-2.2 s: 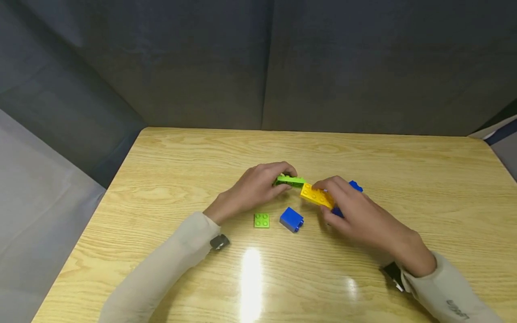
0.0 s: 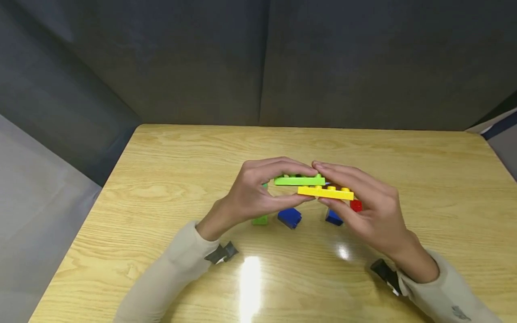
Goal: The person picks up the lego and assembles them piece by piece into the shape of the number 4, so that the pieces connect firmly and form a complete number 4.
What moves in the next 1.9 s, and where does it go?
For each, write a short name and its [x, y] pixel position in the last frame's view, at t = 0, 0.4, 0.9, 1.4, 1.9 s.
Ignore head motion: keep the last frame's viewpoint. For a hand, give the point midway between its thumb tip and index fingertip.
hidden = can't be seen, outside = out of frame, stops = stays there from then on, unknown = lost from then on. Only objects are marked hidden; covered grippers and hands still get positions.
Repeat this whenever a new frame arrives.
long lime green lego plate: [300, 180] [302, 185] [302, 183] [290, 170] [288, 168]
long yellow lego plate: [326, 193] [328, 195] [328, 192] [316, 178] [314, 176]
left hand: [318, 187] [319, 193] [319, 188] [309, 176] [307, 174]
right hand: [326, 185] [328, 189] [330, 186] [360, 164] [356, 160]

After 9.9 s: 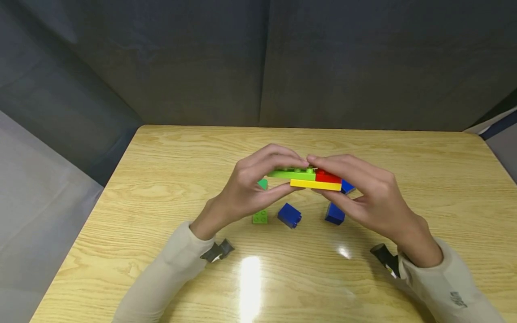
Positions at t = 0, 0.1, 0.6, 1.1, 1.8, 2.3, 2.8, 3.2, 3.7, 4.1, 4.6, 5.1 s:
long lime green lego plate: [292, 174] [292, 173] [294, 172] [296, 173] [309, 165] [313, 163] stops
long yellow lego plate: [316, 185] [316, 185] [318, 186] [321, 185] [334, 178] [340, 176] stops
small red lego plate: [328, 177] [329, 178] [332, 180] [334, 178] [349, 171] [354, 170] stops
small square lime green lego plate: [259, 217] [259, 217] [259, 217] [259, 217] [259, 217] [259, 217] [260, 217] [258, 221] [264, 211] [274, 198] [268, 193] [270, 183]
left hand: [308, 177] [306, 176] [302, 175] [304, 179] [279, 198] [274, 214] [268, 220] [266, 221] [272, 211] [285, 201] [278, 188] [283, 183]
right hand: [321, 177] [321, 178] [321, 180] [323, 179] [334, 173] [338, 171] stops

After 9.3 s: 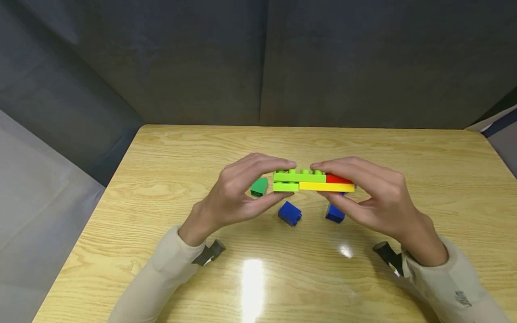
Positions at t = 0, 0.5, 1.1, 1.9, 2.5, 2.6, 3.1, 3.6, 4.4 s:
long lime green lego plate: [300, 177] [298, 179] [298, 179] [288, 186] [286, 180] [285, 177] [281, 172] stops
long yellow lego plate: [326, 187] [324, 188] [323, 189] [312, 194] [309, 188] [308, 185] [304, 179] stops
small red lego plate: [338, 179] [335, 181] [335, 182] [324, 187] [322, 179] [320, 176] [315, 169] stops
small square lime green lego plate: [286, 187] [284, 189] [284, 187] [274, 194] [272, 188] [271, 185] [267, 181] stops
right hand: [326, 183] [324, 185] [325, 183] [316, 188] [324, 179] [330, 168] [340, 175] [346, 183] [338, 189]

